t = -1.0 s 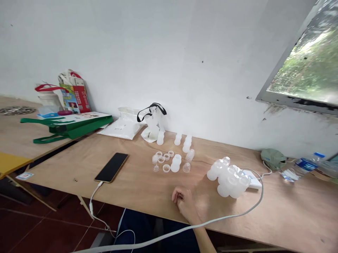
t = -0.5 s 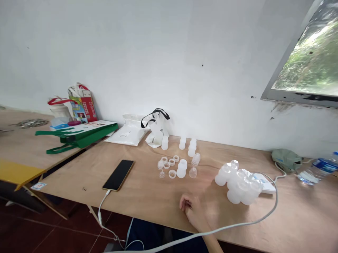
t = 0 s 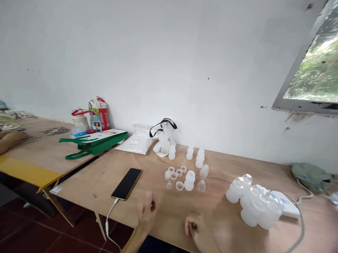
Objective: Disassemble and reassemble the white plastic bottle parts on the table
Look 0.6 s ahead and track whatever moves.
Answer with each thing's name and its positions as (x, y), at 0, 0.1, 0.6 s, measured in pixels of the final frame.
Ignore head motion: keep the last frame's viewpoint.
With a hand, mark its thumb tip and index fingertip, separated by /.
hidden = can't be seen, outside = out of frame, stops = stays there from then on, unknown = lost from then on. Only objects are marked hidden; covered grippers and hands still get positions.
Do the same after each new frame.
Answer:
left hand: (152, 194)/(152, 213) (164, 189)/(160, 209) (176, 200)/(173, 215)
right hand: (191, 232)/(189, 239) (191, 232)/(188, 236) (192, 231)/(187, 231)

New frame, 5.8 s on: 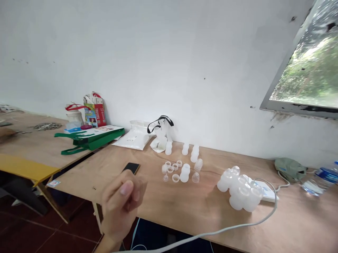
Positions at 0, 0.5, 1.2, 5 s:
left hand: (132, 178)/(134, 201) (162, 178)/(161, 178) (169, 186)/(173, 173) (162, 172)/(161, 179)

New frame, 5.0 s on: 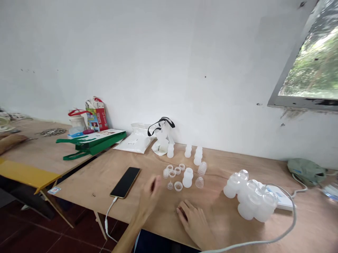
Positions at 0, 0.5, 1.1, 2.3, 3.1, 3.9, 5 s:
clear silicone nipple: (170, 186) (172, 187) (174, 189) (178, 199) (182, 201) (181, 204) (182, 200)
white plastic collar ring: (178, 186) (178, 186) (179, 189) (179, 199) (182, 201) (181, 203) (181, 199)
left hand: (162, 179)/(162, 186) (171, 195)/(176, 185) (175, 190)/(178, 184) (179, 205)/(180, 183) (184, 210)/(184, 198) (186, 213)/(185, 200) (184, 207)/(184, 195)
right hand: (180, 210)/(179, 215) (181, 211)/(178, 214) (181, 211)/(178, 214) (183, 206)/(177, 194) (187, 202)/(182, 194) (184, 202)/(181, 203) (184, 202)/(181, 201)

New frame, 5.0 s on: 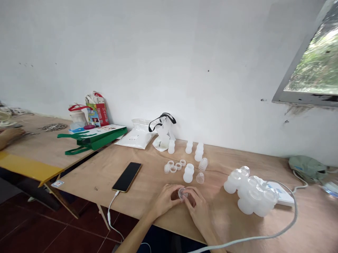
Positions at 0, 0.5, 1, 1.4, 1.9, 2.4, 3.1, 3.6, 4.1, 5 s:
left hand: (185, 200)/(185, 189) (179, 194)/(182, 183) (178, 195)/(182, 185) (182, 196)/(185, 188) (184, 200)/(187, 188) (186, 205)/(189, 190) (182, 193)/(185, 191) (183, 197)/(179, 202) stops

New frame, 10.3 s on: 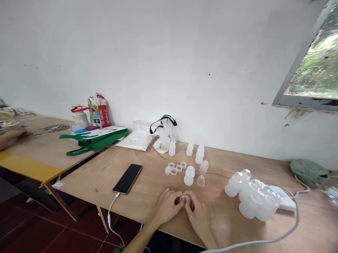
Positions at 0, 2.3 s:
white plastic bottle body: (189, 176) (189, 197)
left hand: (184, 199)/(181, 205) (190, 206)/(192, 192)

